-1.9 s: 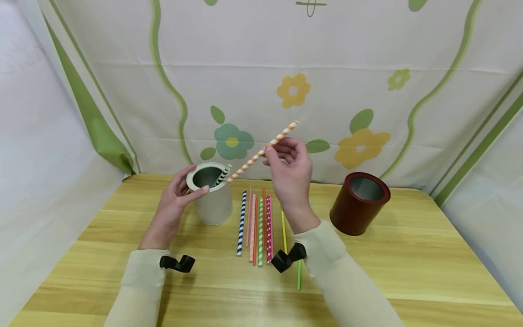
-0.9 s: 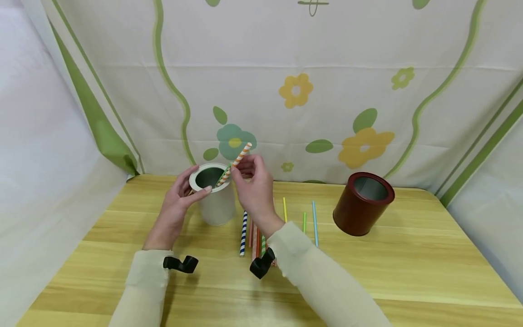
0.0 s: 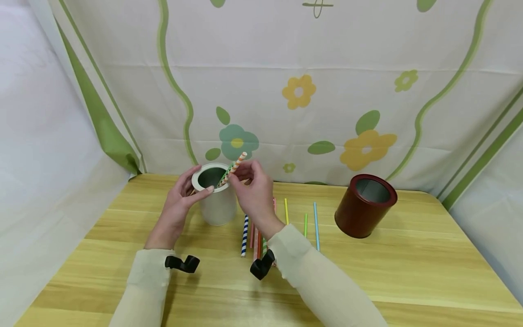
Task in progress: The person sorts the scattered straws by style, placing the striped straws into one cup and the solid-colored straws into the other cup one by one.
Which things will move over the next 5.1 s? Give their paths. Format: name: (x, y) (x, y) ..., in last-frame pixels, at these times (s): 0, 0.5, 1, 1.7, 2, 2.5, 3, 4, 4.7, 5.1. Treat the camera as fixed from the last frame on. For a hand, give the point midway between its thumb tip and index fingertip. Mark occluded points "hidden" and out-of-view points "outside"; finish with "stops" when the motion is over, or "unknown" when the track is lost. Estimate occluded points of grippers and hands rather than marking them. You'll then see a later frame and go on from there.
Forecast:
orange and white striped straw: (232, 170) (232, 172) (231, 172) (225, 177) stops
right hand: (231, 171) (228, 177) (227, 177) (231, 180) (247, 181) (265, 188) (275, 197) (273, 211) (272, 216) (270, 217)

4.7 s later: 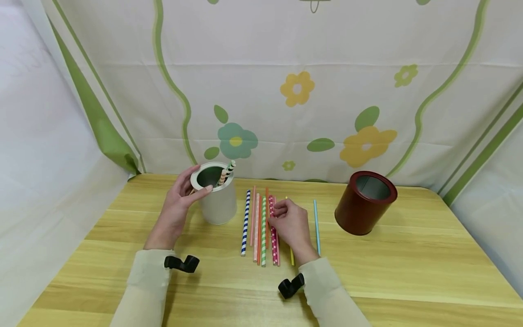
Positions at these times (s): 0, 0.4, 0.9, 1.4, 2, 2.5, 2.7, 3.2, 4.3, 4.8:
dark pink straw with white pattern: (273, 232) (274, 230) (274, 229) (274, 229) (279, 225) (284, 213) (286, 209) (293, 199) (305, 181) (285, 165)
right hand: (271, 215) (270, 215) (269, 217) (269, 217) (275, 209) (279, 198) (282, 195) (290, 185) (304, 172) (287, 156)

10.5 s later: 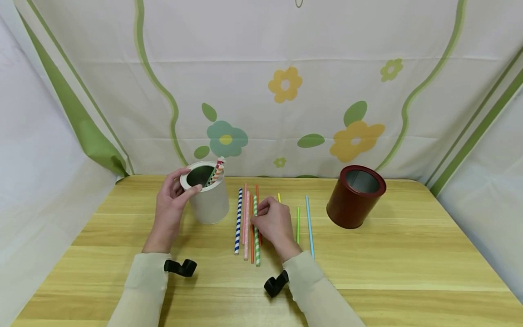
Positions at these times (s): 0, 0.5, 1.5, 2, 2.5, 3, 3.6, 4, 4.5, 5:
green and white striped straw: (257, 231) (257, 230) (260, 227) (260, 227) (260, 216) (267, 196) (273, 174) (258, 161) (231, 164) (223, 169)
right hand: (253, 216) (254, 217) (258, 217) (258, 218) (259, 202) (270, 183) (277, 170) (262, 160) (234, 162) (219, 169)

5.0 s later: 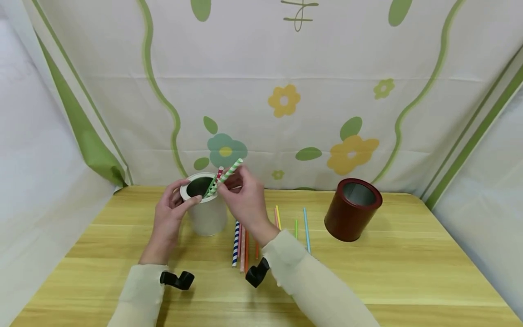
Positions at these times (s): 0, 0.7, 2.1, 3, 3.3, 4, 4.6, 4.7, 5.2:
pale pink patterned straw: (243, 244) (243, 244) (243, 244) (251, 236) (251, 237) (252, 237) (255, 237) (256, 236) (255, 230)
right hand: (219, 180) (218, 182) (239, 229) (245, 227) (243, 229) (245, 230) (246, 230) (247, 229) (250, 219)

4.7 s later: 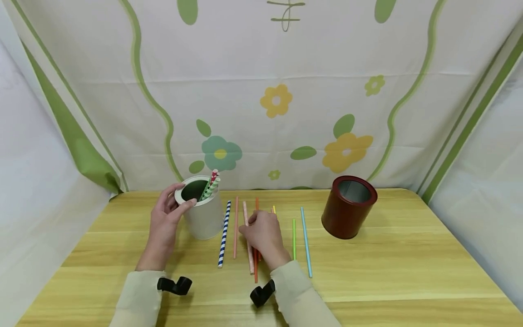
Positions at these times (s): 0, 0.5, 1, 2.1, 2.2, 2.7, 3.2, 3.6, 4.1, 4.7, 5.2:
pale pink patterned straw: (248, 237) (248, 231) (250, 222) (262, 190) (263, 188) (255, 175) (237, 173) (225, 177) (218, 177) (213, 185) (213, 185)
right hand: (243, 230) (247, 221) (251, 212) (267, 184) (268, 182) (257, 173) (236, 174) (223, 179) (213, 182) (221, 191) (231, 207)

